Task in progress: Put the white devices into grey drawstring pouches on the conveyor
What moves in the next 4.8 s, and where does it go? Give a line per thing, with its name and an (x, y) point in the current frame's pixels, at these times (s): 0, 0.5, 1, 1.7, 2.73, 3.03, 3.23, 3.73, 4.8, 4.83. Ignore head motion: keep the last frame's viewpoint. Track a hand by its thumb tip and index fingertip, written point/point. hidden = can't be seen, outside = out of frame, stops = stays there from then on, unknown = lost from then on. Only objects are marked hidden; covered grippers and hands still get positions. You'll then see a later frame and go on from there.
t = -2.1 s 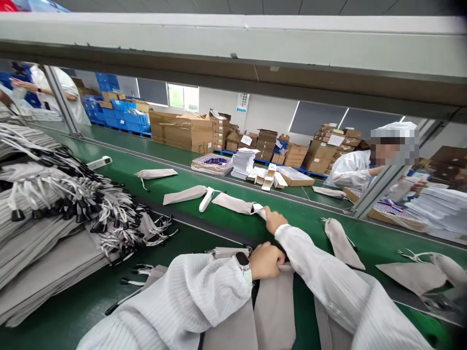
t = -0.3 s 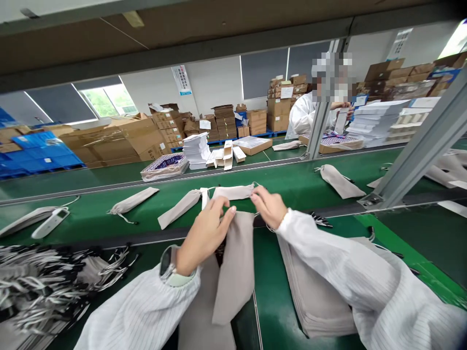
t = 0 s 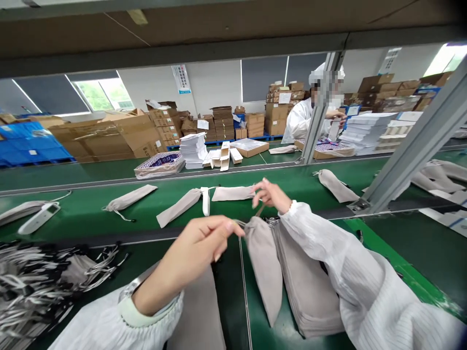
grey drawstring pouch: (264, 267) (295, 184) (356, 182) (356, 182) (356, 182) (356, 182) (356, 182) (356, 182) hidden hidden
white handheld device: (206, 201) (206, 201) (201, 203) (243, 208) hidden hidden hidden hidden hidden hidden
grey drawstring pouch: (198, 313) (195, 294) (256, 284) (260, 291) (255, 289) (254, 288) (215, 293) (218, 292) (201, 299) (204, 302)
left hand: (238, 223)/(245, 238) (196, 259)/(198, 240) (252, 246)/(250, 238) (237, 246)/(241, 252) (247, 229)/(245, 234) (244, 226)/(241, 234) (239, 219)/(238, 228) (232, 217)/(231, 226) (220, 225)/(222, 251) (221, 228)/(225, 252)
right hand: (260, 189)/(251, 199) (297, 171)/(308, 165) (225, 209)/(227, 198) (266, 179)/(278, 157) (241, 203)/(242, 227) (238, 208)/(233, 235) (237, 210)/(227, 238) (230, 230)/(236, 220) (242, 279)/(226, 262) (239, 300)/(225, 281)

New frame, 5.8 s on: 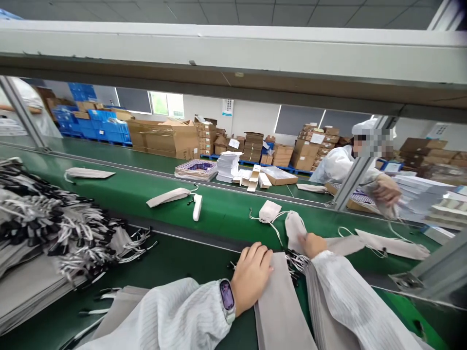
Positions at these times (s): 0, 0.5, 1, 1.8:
grey drawstring pouch: (296, 231) (286, 217) stops
white handheld device: (197, 207) (197, 207) (254, 187) (321, 231)
grey drawstring pouch: (281, 304) (261, 302) (276, 289) (299, 307)
left hand: (272, 270)/(275, 255) (268, 263)/(272, 250) (275, 268)/(275, 275) (287, 261)/(289, 267)
right hand: (299, 234)/(306, 236) (196, 220)/(200, 213) (259, 200)/(266, 182) (316, 223)/(310, 208)

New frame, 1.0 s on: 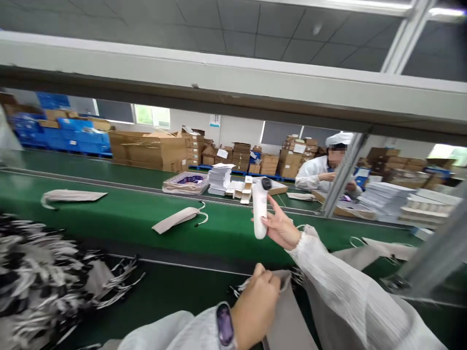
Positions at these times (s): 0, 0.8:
white handheld device: (260, 207) (337, 255)
grey drawstring pouch: (288, 316) (344, 345)
left hand: (284, 292)/(286, 300) (300, 285)/(302, 291)
right hand: (262, 218)/(266, 197) (324, 242)/(314, 225)

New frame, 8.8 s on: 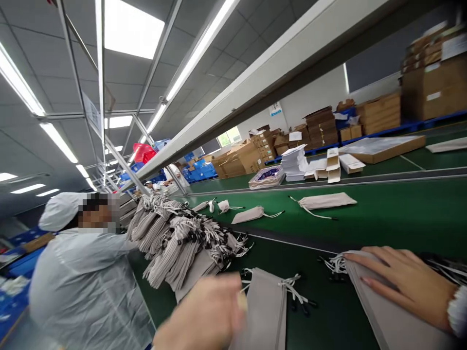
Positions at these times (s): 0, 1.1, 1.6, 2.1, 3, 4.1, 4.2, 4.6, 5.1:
stack of grey pouches: hidden (239, 229) outside (440, 344) (427, 321) stops
left hand: (226, 298)/(233, 275) (227, 227)/(231, 223) outside/(454, 320) outside/(372, 319) (334, 292)/(331, 299) outside/(446, 277) outside/(434, 271) (424, 279)/(424, 259) (401, 268)/(401, 253)
right hand: (366, 279)/(347, 257) (390, 291)/(351, 249) outside (407, 279)/(398, 274) outside outside outside outside (388, 231)/(396, 241)

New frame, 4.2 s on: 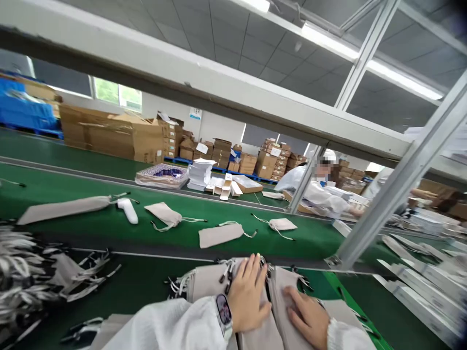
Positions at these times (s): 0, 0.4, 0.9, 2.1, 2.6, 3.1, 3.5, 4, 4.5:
white handheld device: (128, 210) (128, 210) (128, 210) (128, 210) (188, 215) (234, 215) (291, 219) (291, 231) hidden
grey drawstring pouch: hidden hidden hidden hidden hidden (254, 292) (264, 289) (269, 287) (254, 287)
left hand: (272, 308)/(269, 267) (260, 273)/(262, 260) (253, 269)/(255, 258) (249, 269)/(248, 264) (252, 268)/(250, 258) (252, 271)/(252, 271) (261, 269)/(262, 273) (269, 260)/(266, 263) (262, 246)/(259, 249)
right hand: (290, 309)/(284, 299) (293, 243)/(290, 252) (258, 245)/(257, 251) (252, 260)/(245, 256) (197, 224)/(194, 219) (238, 226)/(240, 205) (274, 230)/(279, 207) (275, 225)/(270, 218) (262, 235)/(260, 259)

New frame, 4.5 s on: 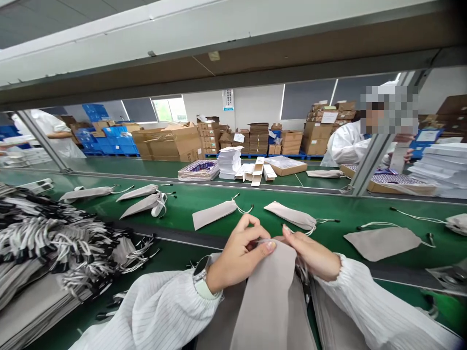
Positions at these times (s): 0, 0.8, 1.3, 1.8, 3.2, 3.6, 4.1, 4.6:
grey drawstring pouch: (266, 298) (296, 295) hidden (310, 225) (325, 220) stops
white handheld device: (158, 205) (158, 205) (158, 205) (158, 205) (209, 197) (282, 218) (280, 227) hidden
grey drawstring pouch: hidden hidden hidden hidden hidden (278, 284) (257, 278) (244, 279)
left hand: (275, 246)/(274, 249) (273, 250)/(263, 272) (267, 272)/(282, 289) (294, 307)/(288, 256) unknown
right hand: (280, 229)/(278, 260) (314, 217)/(306, 213) (246, 288)/(246, 248) (308, 221)/(317, 216) (221, 210)/(217, 190) (287, 201)/(292, 189) (272, 218)/(275, 231) (270, 225)/(264, 224)

